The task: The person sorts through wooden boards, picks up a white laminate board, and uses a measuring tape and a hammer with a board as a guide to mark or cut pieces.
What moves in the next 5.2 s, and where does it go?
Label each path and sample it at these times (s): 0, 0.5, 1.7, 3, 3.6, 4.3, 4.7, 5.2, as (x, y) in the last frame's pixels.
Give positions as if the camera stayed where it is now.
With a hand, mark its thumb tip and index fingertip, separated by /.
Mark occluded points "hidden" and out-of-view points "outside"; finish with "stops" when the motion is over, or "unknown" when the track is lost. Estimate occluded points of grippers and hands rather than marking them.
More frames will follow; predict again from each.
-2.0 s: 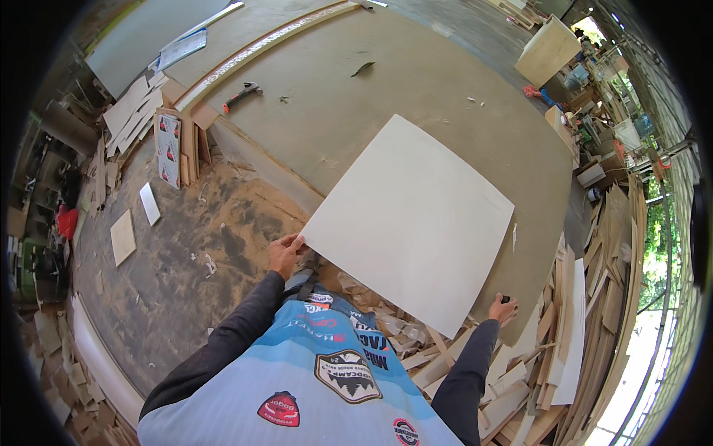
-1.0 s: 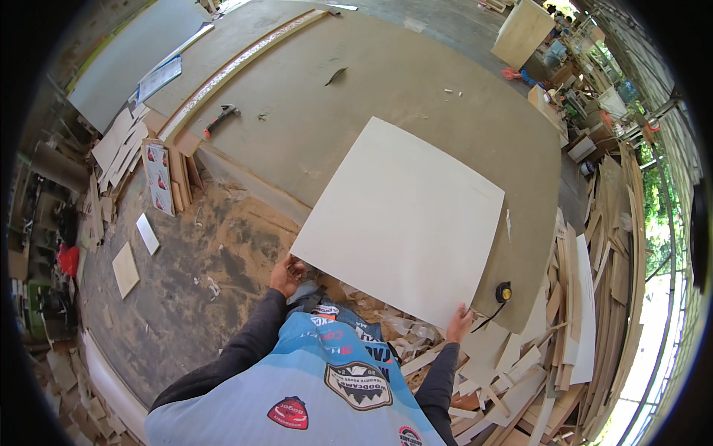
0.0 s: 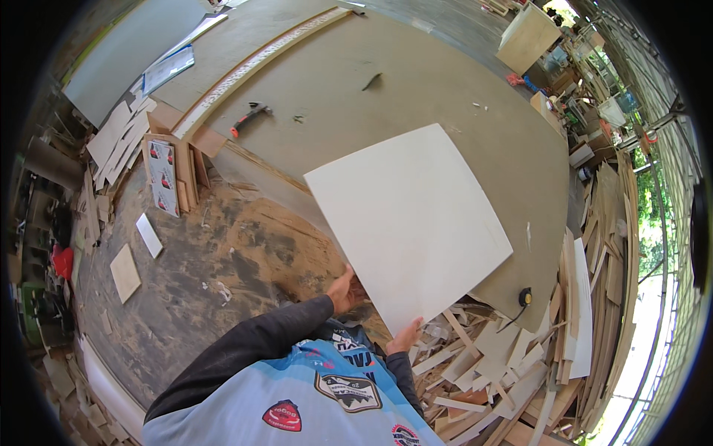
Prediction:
white laminate board: (409, 221) (392, 208) (386, 190) stops
claw hammer with black and orange handle: (251, 117) (251, 117) (251, 117) (242, 116) (222, 105) (214, 107) (217, 105) (211, 103)
left hand: (349, 262)/(370, 274) (249, 229)/(262, 238) (213, 128)/(205, 111) (210, 96)/(214, 101) (210, 93)/(205, 111) (208, 92)/(214, 106) (210, 92)/(214, 106) (202, 108)/(211, 103)
right hand: (422, 318)/(414, 314) (378, 291)/(394, 292) (226, 159)/(228, 167) (245, 118)/(242, 124) (229, 106)/(222, 109) (220, 109)/(213, 114) (219, 104)/(211, 109) (216, 103)/(210, 109)

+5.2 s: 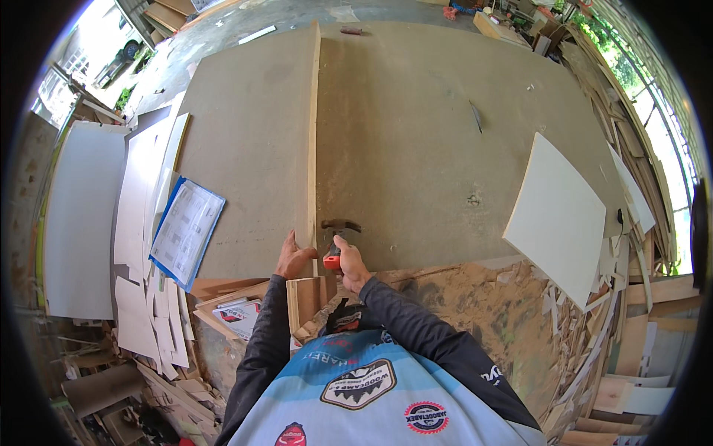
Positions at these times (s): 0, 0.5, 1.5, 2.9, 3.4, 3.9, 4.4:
claw hammer with black and orange handle: (338, 241) (361, 203) (372, 207) (350, 155) (359, 154) (343, 155) (445, 226)
long wooden guide board with nail holes: (313, 145) (332, 189) (337, 194) (319, 214) (318, 212) (309, 203) (333, 163)
left hand: (316, 251)/(311, 235) (315, 334)/(311, 307) (317, 350)/(310, 323) (307, 397)/(301, 377) (310, 398)/(304, 380) (308, 394)/(301, 373) (345, 297)/(333, 263)
right hand: (338, 234)/(330, 246) (358, 195)/(347, 203) (370, 200)/(361, 209) (359, 148)/(350, 156) (360, 149)/(349, 152) (346, 149)/(338, 160) (443, 226)/(437, 237)

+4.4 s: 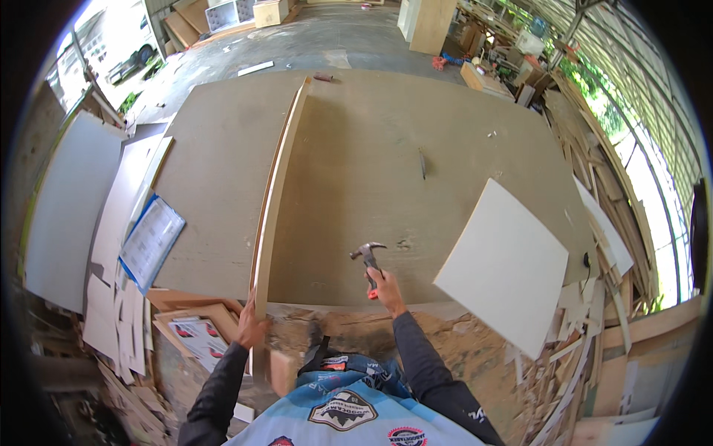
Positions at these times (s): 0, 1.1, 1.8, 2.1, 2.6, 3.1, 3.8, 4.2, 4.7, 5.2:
white laminate board: (505, 265) (505, 265) (505, 265) (505, 265) (512, 265) (524, 257) (524, 246) stops
black and yellow tape measure: (586, 260) (586, 260) (586, 260) (586, 260) (582, 260) (585, 230) (442, 226) (425, 197) (461, 178) (460, 177)
claw hammer with black and orange handle: (371, 268) (397, 278) (384, 268) stops
long wooden guide board with nail holes: (273, 201) (303, 177) (287, 174) (279, 167) (294, 175) (294, 175) (294, 175) (294, 175) (295, 159) (295, 163)
left hand: (272, 323)/(264, 291) (312, 284)/(302, 257) (288, 286)/(285, 260) (267, 276)/(257, 255) (418, 288)/(408, 268) (459, 291)/(451, 268) (417, 239)/(411, 227) (352, 208)/(354, 204) (297, 179)/(299, 176) (294, 191)/(275, 169)
right hand: (371, 268)/(366, 278) (389, 288)/(395, 293) (406, 282)/(420, 269) (524, 278)/(532, 276) (572, 272)/(584, 266) (576, 230)/(580, 233) (422, 246)/(422, 233) (418, 212)/(420, 200) (457, 190)/(455, 182) (454, 188)/(452, 181)

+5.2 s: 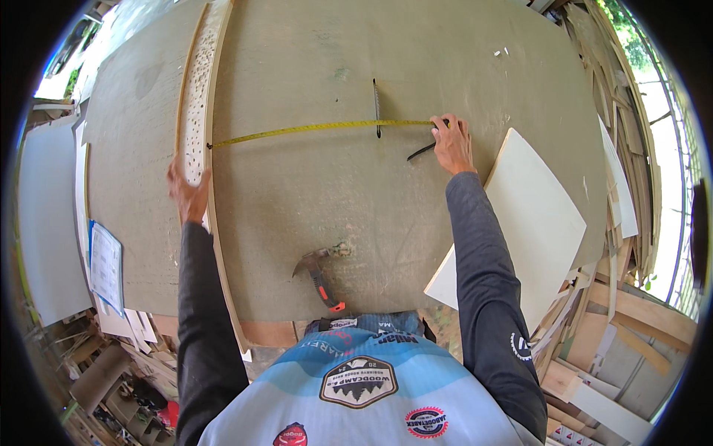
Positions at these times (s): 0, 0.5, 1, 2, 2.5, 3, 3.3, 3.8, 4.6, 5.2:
black and yellow tape measure: (443, 125) (441, 123) (421, 124) stops
long wooden guide board with nail holes: (195, 145) (195, 150) (182, 149) (179, 148) stops
left hand: (208, 174)/(178, 157) (222, 268)/(182, 261) (207, 267)/(171, 260) (204, 267)/(169, 260) stops
right hand: (435, 132)/(433, 121) (432, 128)/(430, 122) (412, 128)/(411, 120) (408, 126)/(407, 119) (405, 126)/(405, 120) stops

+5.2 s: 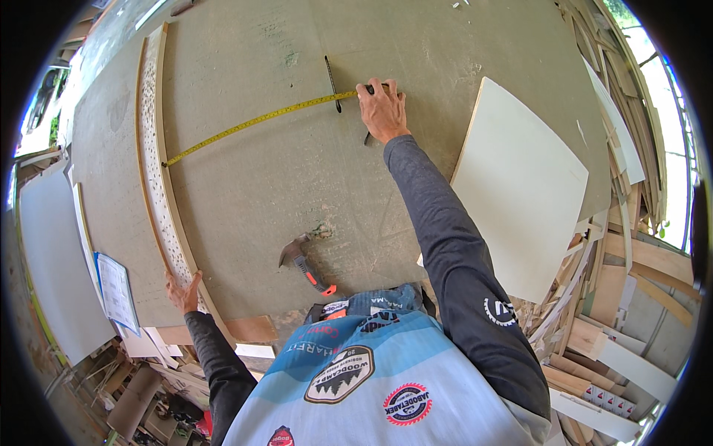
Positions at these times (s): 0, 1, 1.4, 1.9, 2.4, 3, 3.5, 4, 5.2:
black and yellow tape measure: (370, 89) (369, 90) (409, 157) (544, 228) (586, 198) stops
claw hammer with black and orange handle: (305, 266) (305, 266) (305, 266) (305, 266) (305, 266) (305, 266) (305, 266) (311, 253) (171, 304)
long wooden guide board with nail holes: (153, 167) (155, 170) (157, 171) (160, 195) (160, 195) (160, 195) (160, 195) (160, 195) (182, 213)
left hand: (198, 274)/(165, 272) (199, 273)/(165, 271) (200, 266)/(167, 277) (264, 263)/(232, 273) (348, 285)/(321, 284) (356, 304)/(338, 303) (350, 334)/(343, 331) (234, 316)/(214, 316) (234, 290)/(196, 290)
right hand: (365, 99)/(361, 90) (365, 100)/(361, 90) (401, 155)/(402, 143) (536, 215)/(538, 213) (571, 190)/(580, 188) (569, 181)/(579, 178) (466, 207)/(472, 192) (322, 253)/(330, 231) (194, 301)/(201, 289)

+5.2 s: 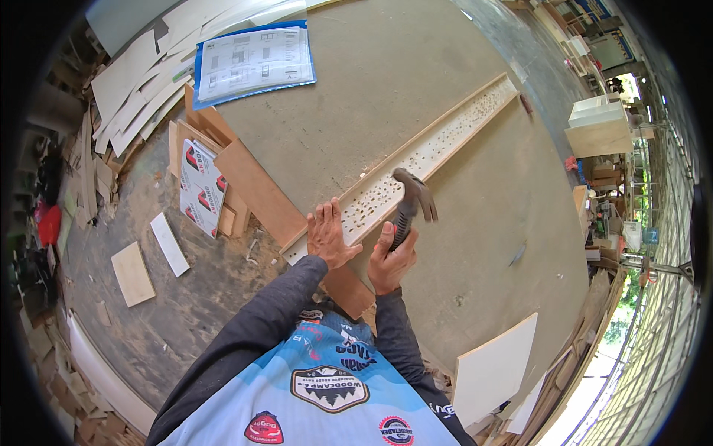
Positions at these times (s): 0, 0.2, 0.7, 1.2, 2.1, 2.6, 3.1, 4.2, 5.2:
white laminate board: (496, 370) (496, 370) (496, 370) (496, 370) (496, 370) (496, 370) (496, 370) (489, 376) (472, 361)
claw hammer with black and orange handle: (405, 212) (365, 221) (456, 188) (456, 147) (464, 135) (513, 113) (495, 104) (362, 128) (362, 128)
long wooden guide board with nail holes: (412, 165) (420, 162) (445, 145) (440, 142) (456, 134) (473, 126) (472, 120) (451, 161) (495, 309)
left hand: (357, 245)/(333, 198) (358, 240)/(334, 197) (403, 210)/(414, 174) (397, 212)/(414, 176) (393, 213)/(411, 177) (394, 214)/(412, 179) (390, 216)/(408, 179) (378, 172)/(380, 155) (406, 393)/(405, 387)
right hand: (380, 226)/(390, 228) (361, 232)/(372, 230) (443, 193)/(443, 202) (447, 154)/(454, 163) (457, 139)/(459, 154) (504, 113)/(501, 125) (491, 106)/(490, 119) (452, 395)/(451, 394) (406, 402)/(401, 395)

